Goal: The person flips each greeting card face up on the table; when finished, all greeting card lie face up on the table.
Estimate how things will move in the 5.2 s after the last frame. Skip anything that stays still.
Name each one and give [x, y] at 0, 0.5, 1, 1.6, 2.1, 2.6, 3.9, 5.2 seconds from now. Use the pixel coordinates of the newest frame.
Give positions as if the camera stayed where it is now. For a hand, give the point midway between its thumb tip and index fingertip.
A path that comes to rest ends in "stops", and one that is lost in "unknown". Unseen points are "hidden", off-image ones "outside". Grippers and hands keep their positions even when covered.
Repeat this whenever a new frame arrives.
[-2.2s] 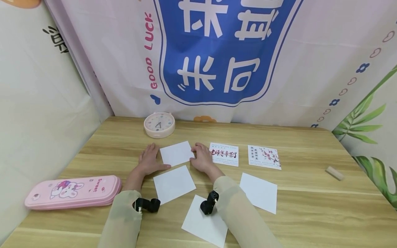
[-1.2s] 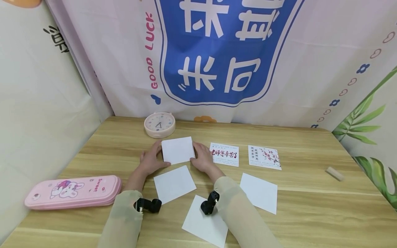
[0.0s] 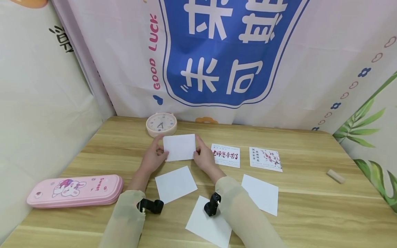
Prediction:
left hand: [161, 143] [158, 140] [161, 141] [165, 145] [166, 148] [166, 149] [166, 153] [166, 153]
right hand: [190, 142] [188, 138] [189, 140] [189, 143] [187, 146] [186, 149] [186, 155] [188, 154]

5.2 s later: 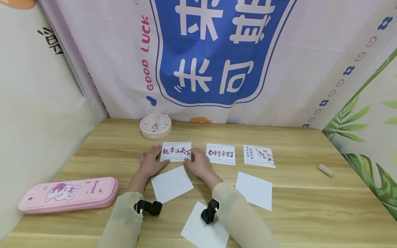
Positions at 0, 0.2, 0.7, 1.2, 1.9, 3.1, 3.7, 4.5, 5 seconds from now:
left hand: [161, 153] [160, 153] [161, 139] [206, 144] [233, 170] [235, 188] [234, 188] [235, 188] [235, 185]
right hand: [183, 154] [183, 151] [193, 137] [247, 157] [264, 178] [262, 193] [262, 195] [262, 194] [262, 187]

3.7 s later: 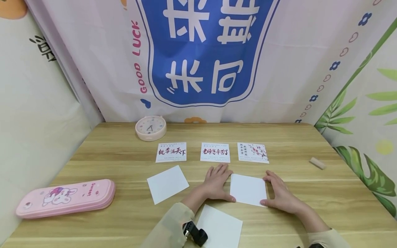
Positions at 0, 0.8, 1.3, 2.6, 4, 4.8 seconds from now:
sunflower greeting card: [248, 190] [249, 190] [249, 187] [251, 176] [248, 173] [256, 179]
left hand: [229, 185] [229, 185] [229, 182] [231, 168] [226, 168] [235, 179]
right hand: [255, 190] [256, 189] [256, 182] [263, 173] [258, 175] [264, 182]

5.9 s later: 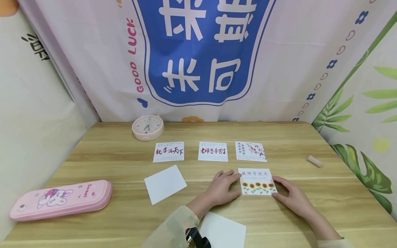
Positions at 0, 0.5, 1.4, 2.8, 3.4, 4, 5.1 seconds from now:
beige greeting card with white back: [223, 233] [223, 233] [223, 233] [212, 217] [211, 211] hidden [213, 210]
left hand: [235, 183] [235, 182] [205, 180] [198, 207] [195, 206] unknown
right hand: [266, 184] [267, 184] [234, 205] [220, 213] [219, 209] unknown

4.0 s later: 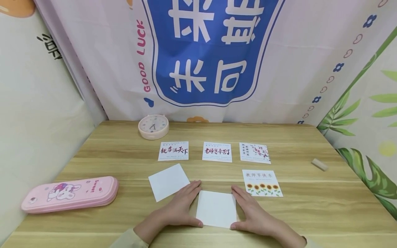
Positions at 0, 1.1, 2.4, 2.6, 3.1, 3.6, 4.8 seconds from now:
plain white card: [169, 182] [169, 182] [167, 181] [165, 180] [161, 179] stops

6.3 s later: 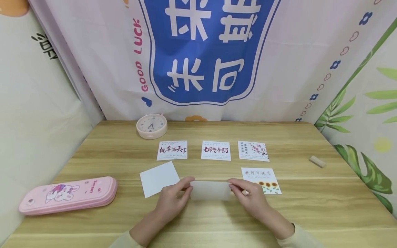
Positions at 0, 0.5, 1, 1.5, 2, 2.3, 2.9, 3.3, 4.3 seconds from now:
beige greeting card with white back: [210, 191] [212, 198] [213, 201] [211, 201] [211, 196] [211, 188] [219, 172] [220, 172] [218, 178]
left hand: [188, 184] [190, 196] [189, 199] [189, 203] [189, 199] [189, 191] [200, 174] [201, 174] unknown
right hand: [224, 185] [225, 197] [224, 202] [224, 202] [221, 197] [222, 191] [229, 178] [229, 177] [227, 182]

